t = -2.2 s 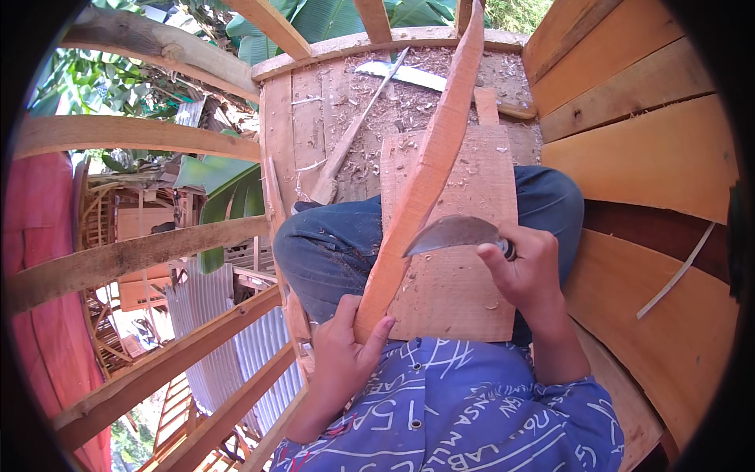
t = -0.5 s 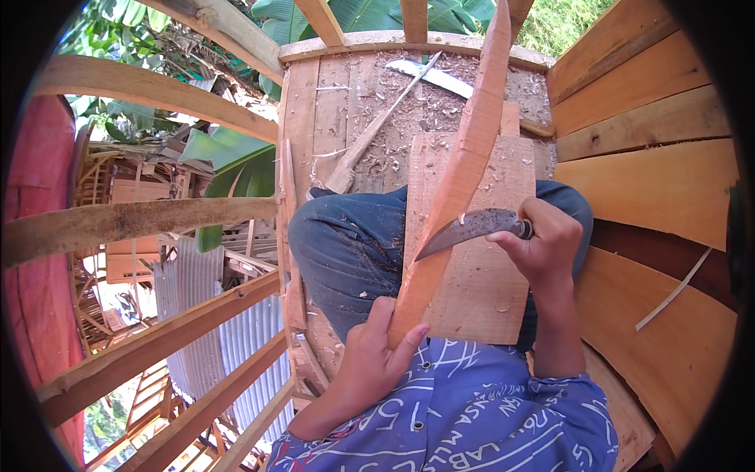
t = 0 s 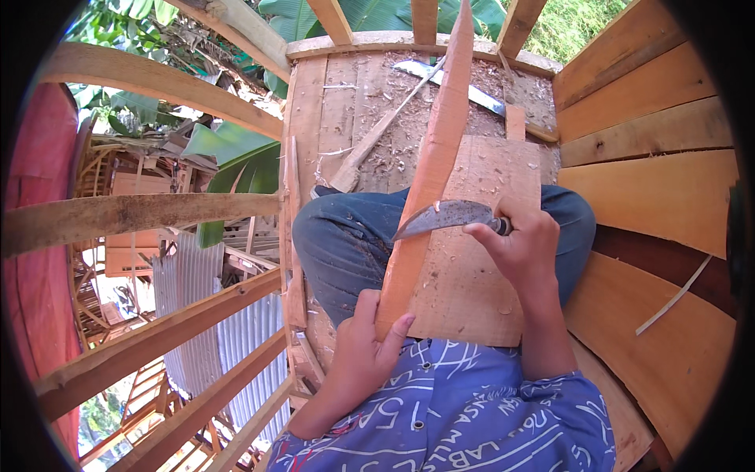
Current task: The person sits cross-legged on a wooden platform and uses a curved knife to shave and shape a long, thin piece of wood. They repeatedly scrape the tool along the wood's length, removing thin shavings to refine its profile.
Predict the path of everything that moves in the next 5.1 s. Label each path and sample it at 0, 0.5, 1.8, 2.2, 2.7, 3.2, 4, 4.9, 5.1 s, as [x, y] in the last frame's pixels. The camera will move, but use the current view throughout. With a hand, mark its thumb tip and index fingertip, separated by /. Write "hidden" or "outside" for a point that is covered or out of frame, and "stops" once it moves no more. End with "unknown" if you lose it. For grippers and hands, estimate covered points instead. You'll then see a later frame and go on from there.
long tapered wooden stick: [433, 171] [422, 166] [438, 170] [452, 174] [477, 163] [487, 180] [476, 193] [478, 194] [480, 184]
curved knife with wooden handle: [464, 214] [455, 224] [457, 245] [499, 199] [474, 244] [518, 176] [482, 203] [474, 219] [482, 197]
left hand: [410, 317]/[387, 306] [392, 313]/[379, 298] [401, 319]/[388, 300] [399, 321]/[390, 295] [412, 316]/[407, 292] [429, 328]/[421, 303] [419, 329]/[413, 303] [420, 328]/[415, 300] [423, 324]/[416, 296]
right hand: [462, 226]/[502, 226] [486, 270]/[481, 237] [496, 286]/[485, 260] [507, 264]/[508, 245] [482, 263]/[496, 263] [515, 198]/[541, 214] [482, 224]/[514, 229] [486, 217]/[512, 227] [489, 208]/[510, 221]

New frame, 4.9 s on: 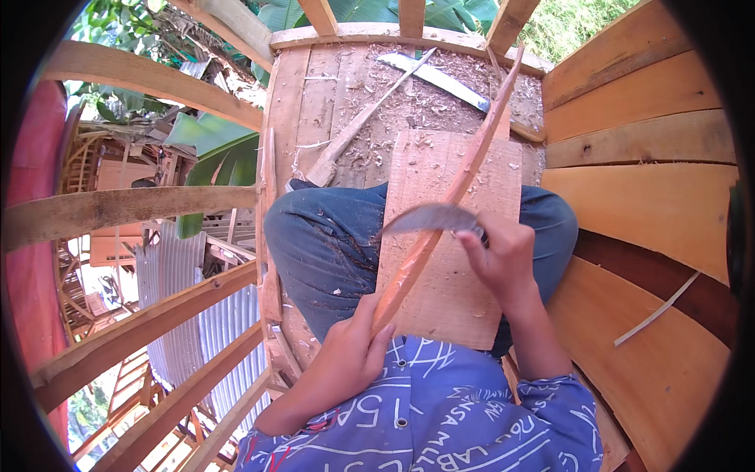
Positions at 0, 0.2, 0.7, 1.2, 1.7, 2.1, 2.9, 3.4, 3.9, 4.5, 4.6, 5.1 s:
long tapered wooden stick: [455, 194] [458, 183] [456, 191] [449, 181] [447, 178] [453, 177] [460, 175] [445, 170] [442, 175] [442, 178] stops
curved knife with wooden handle: [449, 218] [460, 196] [479, 192] [489, 172] [469, 192] [517, 174] [486, 187] [475, 191] [565, 150] [471, 196] [462, 206] [449, 231]
left hand: [390, 327]/[386, 299] [392, 323]/[387, 294] [380, 326]/[379, 296] [377, 332]/[376, 303] [370, 329]/[369, 301] [377, 336]/[376, 308] [376, 327]/[374, 298] [369, 326]/[367, 301] stops
right hand: [462, 218]/[489, 229] [466, 208]/[488, 222] [510, 255]/[491, 225] [491, 241]/[488, 216] [492, 255]/[472, 247] [507, 236]/[507, 218] [506, 247]/[487, 244] [481, 242]/[484, 226] [538, 223]/[522, 213] [495, 248]/[479, 252] stops

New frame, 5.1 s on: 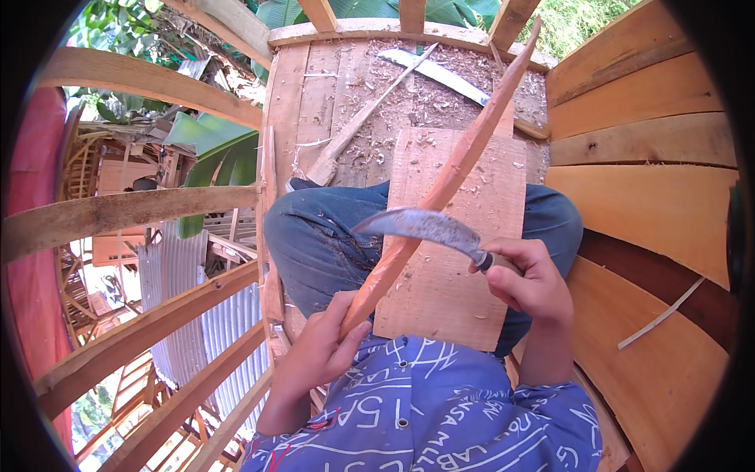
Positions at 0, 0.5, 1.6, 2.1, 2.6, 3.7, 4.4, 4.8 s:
curved knife with wooden handle: [451, 234] [542, 154] [475, 189] [435, 243] [477, 184] [457, 208] [478, 170] [428, 237]
right hand: [496, 252]/[480, 254] [518, 222]/[525, 205] [514, 231]/[487, 250] [477, 266]/[478, 271] [487, 247]/[489, 242] [478, 262]/[474, 254] [487, 234]/[494, 219] [468, 264]/[471, 241]

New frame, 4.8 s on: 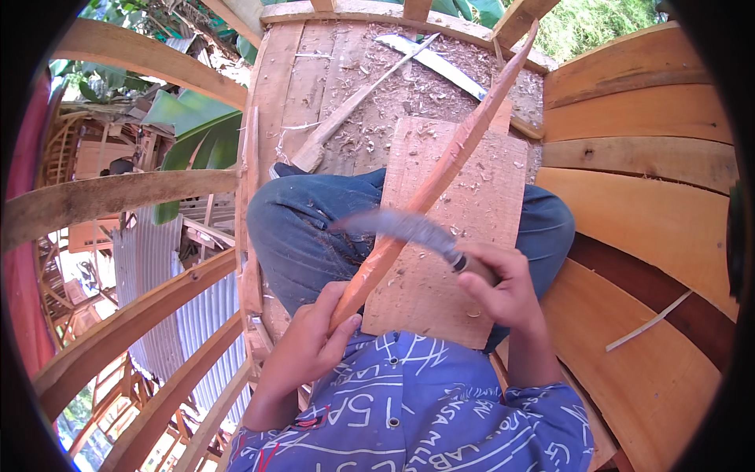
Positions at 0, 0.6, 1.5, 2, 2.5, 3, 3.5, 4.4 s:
long tapered wooden stick: [441, 177] [430, 180] [439, 178] [436, 183] [425, 186] [421, 180] [430, 185] [422, 183]
curved knife with wooden handle: [427, 234] [439, 207] [474, 169] [488, 170] [456, 182] [459, 174] [477, 172] [473, 179]
left hand: [356, 320]/[354, 295] [350, 325]/[350, 296] [355, 322]/[355, 292] [351, 326]/[351, 298] [341, 323]/[340, 292] [338, 323]/[338, 294] [345, 336]/[349, 307] [346, 329]/[344, 302]
right hand: [468, 264]/[471, 240] [477, 250]/[471, 236] [484, 234]/[488, 222] [477, 246]/[476, 230] [469, 249]/[466, 236] [469, 246]/[466, 231] [491, 231]/[498, 216] [493, 236]/[493, 228]

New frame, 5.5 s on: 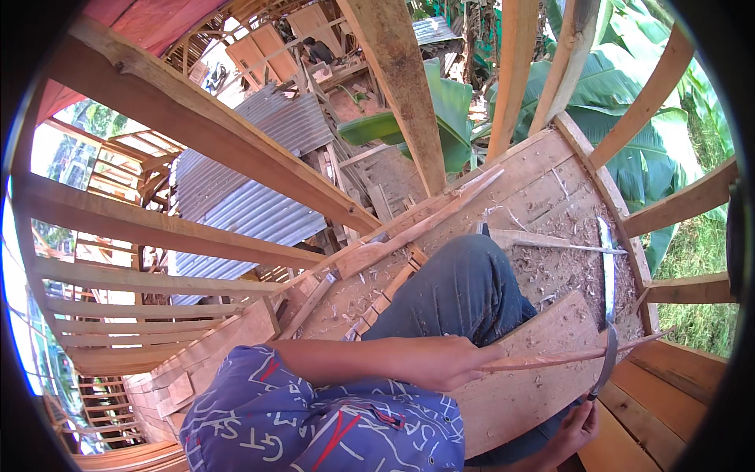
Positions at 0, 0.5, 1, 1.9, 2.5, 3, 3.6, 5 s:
long tapered wooden stick: [560, 358] [590, 352] [588, 356] [594, 320] [590, 334] [593, 328] [605, 296] [614, 341]
curved knife with wooden handle: [606, 369] [644, 379] [580, 379] [588, 357] [612, 365] [606, 367] [616, 355] [577, 355]
left hand: [479, 377]/[494, 358] [478, 383]/[488, 366] [470, 387]/[484, 366] [474, 370]/[493, 348] [454, 372]/[475, 355] [458, 364]/[479, 347] [487, 333]/[509, 308] [498, 366]/[517, 345]
right hand: [585, 399]/[579, 395] [616, 405]/[616, 403] [599, 417]/[592, 412] [578, 392]/[578, 384] [580, 403]/[581, 400] [578, 404]/[576, 404] [589, 385]/[584, 390] [606, 378]/[614, 381]

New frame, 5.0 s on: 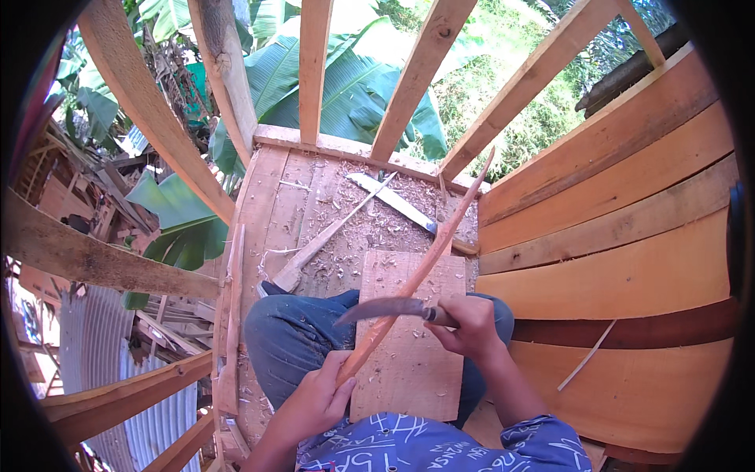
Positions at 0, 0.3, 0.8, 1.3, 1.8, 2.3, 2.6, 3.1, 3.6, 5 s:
long tapered wooden stick: [416, 277] [409, 270] [405, 268] [411, 266] [397, 274] [402, 272] [379, 281] [351, 280] [375, 292] [367, 281]
curved knife with wooden handle: [405, 307] [444, 243] [444, 249] [499, 229] [422, 263] [435, 255] [417, 273] [392, 287] [452, 241] [404, 278]
left hand: [353, 379]/[350, 356] [349, 379]/[345, 356] [351, 376]/[345, 355] [349, 382]/[346, 360] [348, 382]/[345, 362] [343, 387]/[342, 367] [327, 391]/[323, 374] [313, 384]/[309, 370] [334, 372]/[329, 357] [329, 377]/[321, 362]
right hand: [445, 293]/[455, 286] [445, 281]/[456, 275] [439, 288]/[456, 284] [466, 272]/[473, 274] [443, 278]/[452, 283] [453, 275]/[457, 280] [439, 314]/[432, 310] [408, 309]/[412, 294] [441, 288]/[437, 292] [428, 301]/[422, 309]

